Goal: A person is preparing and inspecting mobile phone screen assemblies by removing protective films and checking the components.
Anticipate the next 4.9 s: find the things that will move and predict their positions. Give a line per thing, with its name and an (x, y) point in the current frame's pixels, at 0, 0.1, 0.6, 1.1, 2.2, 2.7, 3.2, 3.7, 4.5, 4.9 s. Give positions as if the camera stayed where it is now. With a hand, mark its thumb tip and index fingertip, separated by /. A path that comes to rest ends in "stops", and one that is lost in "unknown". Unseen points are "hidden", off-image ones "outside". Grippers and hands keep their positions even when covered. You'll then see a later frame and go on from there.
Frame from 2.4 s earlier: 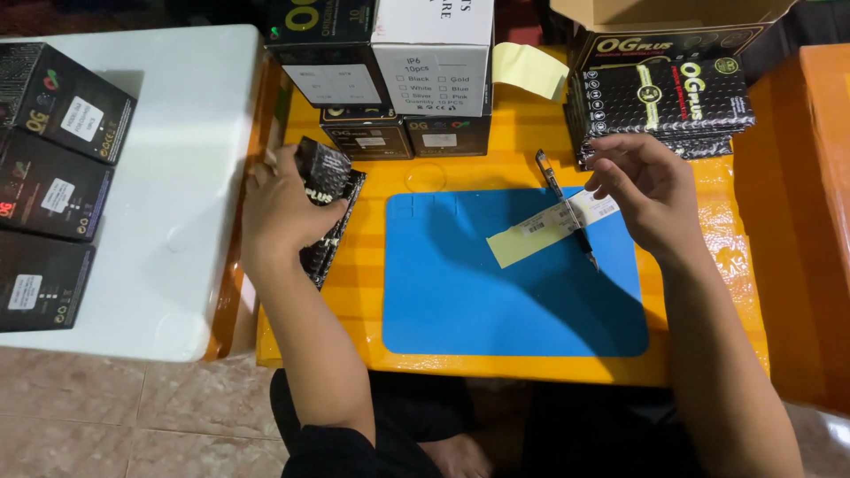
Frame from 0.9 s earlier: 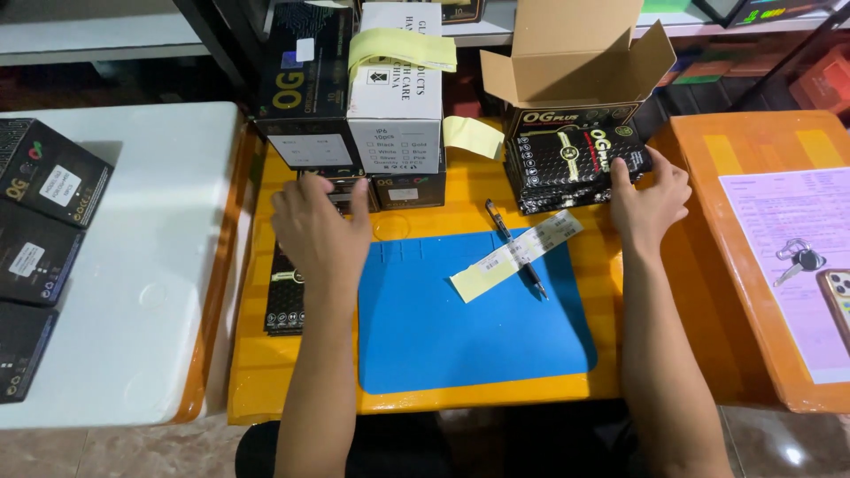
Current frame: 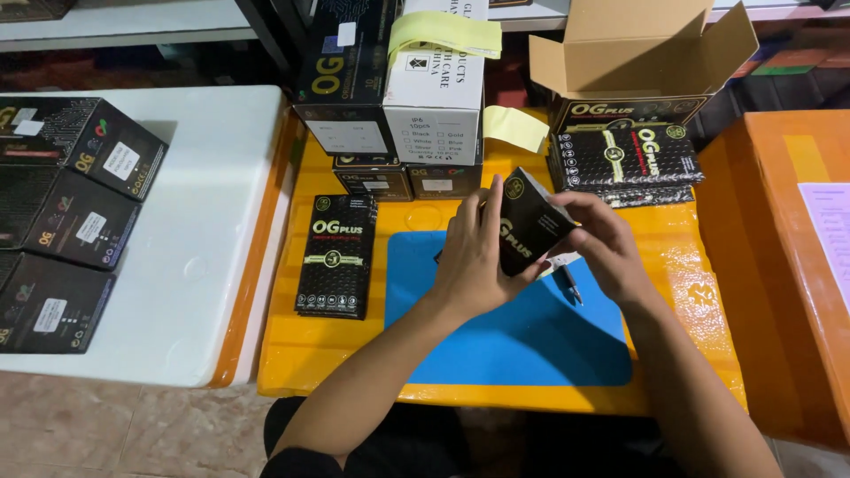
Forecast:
black OG Plus bubble pouch: (511, 231) (504, 231) (494, 243) (480, 242) (473, 250) stops
phone screen with blue film and flex cable: hidden hidden hidden (605, 189) (517, 192) (548, 183) (553, 174) (557, 171) (558, 166) (562, 165)
left hand: (544, 263)/(498, 176) (540, 259)/(501, 175) (504, 269)/(546, 209) (508, 281)/(516, 200) (503, 222)/(498, 195) (538, 270)/(539, 213) (543, 252)/(542, 282) (527, 247)/(544, 281) (537, 248)/(506, 280) (544, 247)/(544, 234)
right hand: (572, 233)/(556, 198) (602, 208)/(559, 197) (551, 246)/(538, 250) (685, 163)/(661, 180) (539, 252)/(525, 239) (557, 245)/(547, 229) (563, 236)/(555, 218) (559, 240)/(554, 218) (554, 237)/(550, 213) (551, 236)/(549, 218)

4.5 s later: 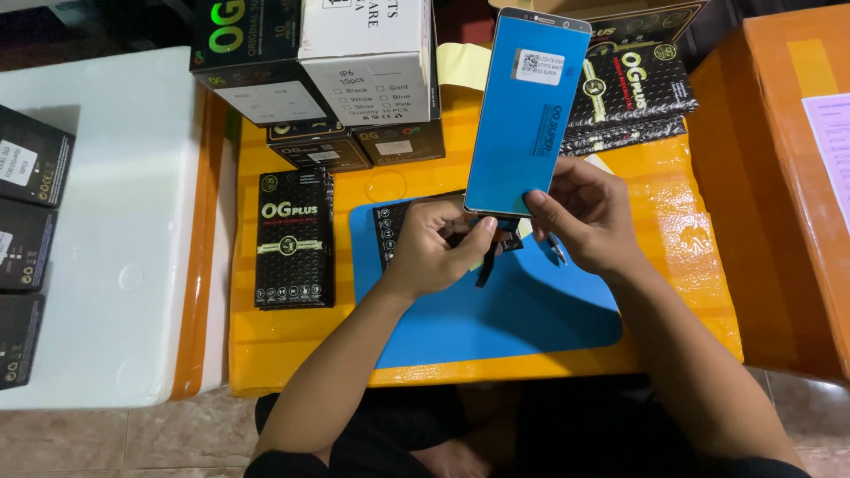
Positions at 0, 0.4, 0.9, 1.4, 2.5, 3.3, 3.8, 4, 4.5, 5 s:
phone screen with blue film and flex cable: (526, 114) (530, 112) (593, 85) (654, 60) (546, 91) (484, 163) (487, 217) (490, 205) (511, 146) (488, 153)
left hand: (506, 219)/(474, 259) (515, 216)/(514, 200) (525, 233)/(518, 196) (520, 246)/(525, 216) (525, 263)/(530, 254) (498, 226)/(531, 239) (508, 240)/(516, 245) (518, 236)/(519, 230) (514, 237)/(506, 228) (501, 214)/(486, 210)
right hand: (529, 199)/(523, 170) (525, 197)/(522, 176) (571, 165)/(571, 134) (637, 117)/(630, 96) (543, 174)/(543, 148) (530, 228)/(511, 221) (543, 230)/(508, 267) (547, 223)/(514, 266) (522, 228)/(496, 161) (493, 258)/(495, 157)

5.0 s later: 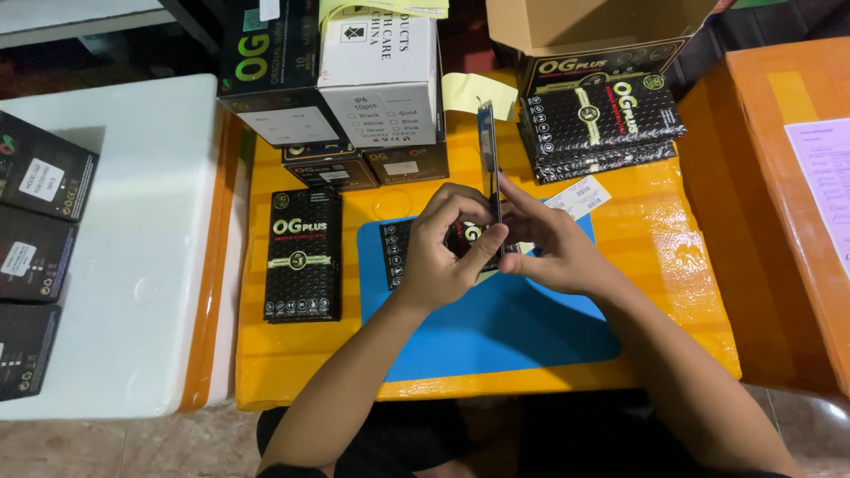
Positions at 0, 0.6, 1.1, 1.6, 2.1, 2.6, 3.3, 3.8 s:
phone screen with blue film and flex cable: (491, 173) (455, 228) (478, 184) (483, 165) (496, 212) (525, 246) (494, 207) (503, 205)
left hand: (505, 229)/(490, 226) (432, 210)/(466, 237) (510, 240)/(474, 201) (462, 205)/(458, 174) (499, 233)/(510, 194) (503, 269)/(533, 230) (479, 242)/(473, 181) (492, 238)/(493, 182)
right hand: (496, 272)/(497, 177) (478, 305)/(459, 215) (497, 280)/(491, 191) (519, 219)/(518, 167) (498, 271)/(499, 180) (535, 216)/(537, 143) (497, 265)/(504, 158) (504, 287)/(494, 193)

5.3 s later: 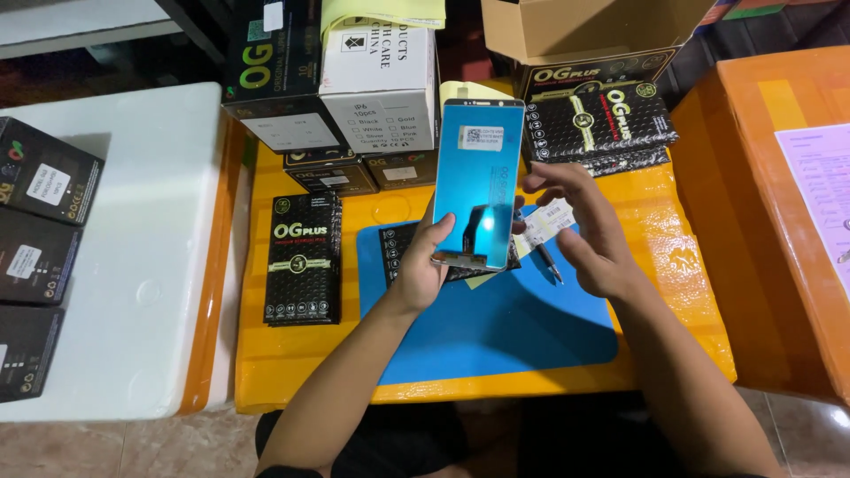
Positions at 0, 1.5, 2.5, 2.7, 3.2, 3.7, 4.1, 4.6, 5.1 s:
phone screen with blue film and flex cable: (477, 183) (504, 143) (603, 90) (590, 92) (554, 107) (533, 115) (479, 158) (480, 207) (504, 181)
left hand: (465, 220)/(483, 171) (497, 241)/(490, 277) (534, 261)/(528, 221) (537, 278)/(547, 270) (537, 297)/(547, 273) (536, 291)/(541, 274) (502, 239)/(519, 230) (506, 248)/(515, 248) (505, 241)/(483, 195)
right hand: (563, 234)/(532, 165) (525, 216)/(521, 189) (592, 159)/(594, 134) (585, 164)/(587, 140) (562, 180)/(565, 152) (546, 192)/(546, 162) (522, 210)/(503, 201) (523, 236)/(501, 240) (533, 253)/(516, 238)

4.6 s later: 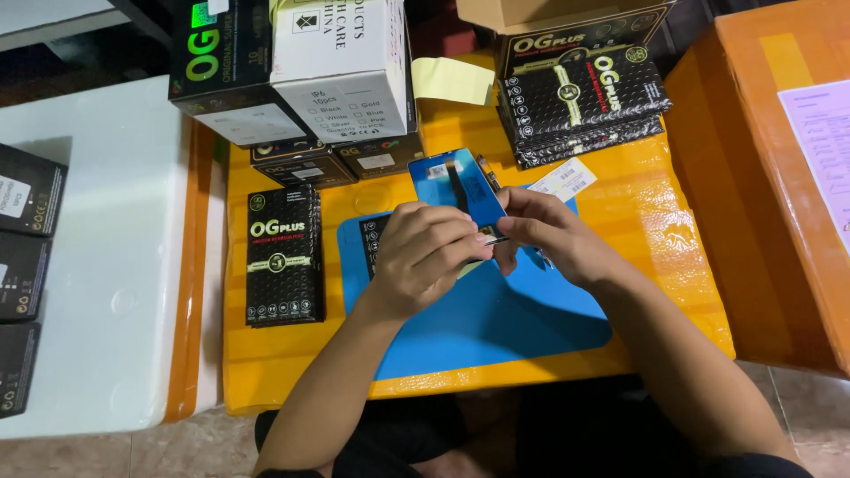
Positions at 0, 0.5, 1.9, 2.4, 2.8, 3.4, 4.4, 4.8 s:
phone screen with blue film and flex cable: (458, 195) (483, 165) (446, 163) (442, 163) (422, 144) (414, 147) (404, 145) (407, 132)
left hand: (486, 239)/(494, 239) (481, 233)/(455, 185) (471, 228)/(441, 160) (483, 253)/(440, 156) (462, 223)/(430, 155) (454, 222)/(421, 164) (438, 219)/(406, 164) (444, 225)/(415, 157)
right hand: (507, 223)/(484, 228) (518, 241)/(499, 226) (494, 237)/(484, 160) (517, 213)/(511, 176) (503, 206)/(498, 196) (476, 226)/(479, 224) (464, 231)/(462, 227) (464, 226)/(456, 217)

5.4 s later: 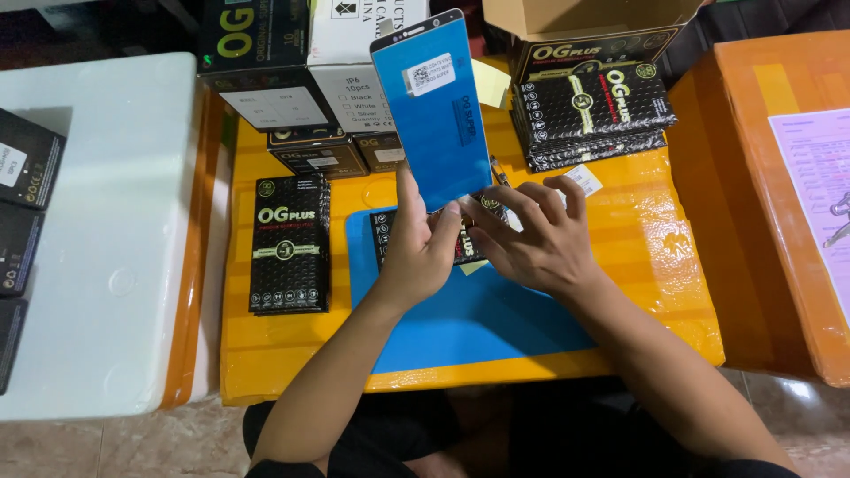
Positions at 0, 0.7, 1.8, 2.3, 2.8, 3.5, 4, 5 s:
phone screen with blue film and flex cable: (433, 113) (424, 107) (479, 140) (481, 153) (516, 189) (481, 204) (457, 191) (461, 191)
left hand: (458, 208)/(418, 141) (444, 200)/(416, 138) (484, 216)/(472, 173) (483, 225)/(477, 180) (487, 259)/(485, 187) (473, 190)/(478, 182) (439, 178)/(444, 164) (454, 185)/(451, 160)
right hand: (472, 226)/(466, 206) (457, 232)/(451, 198) (494, 207)/(496, 194) (502, 204)/(505, 208) (579, 147)/(569, 167) (577, 143)/(563, 146) (548, 217)/(549, 209) (539, 230)/(543, 220)

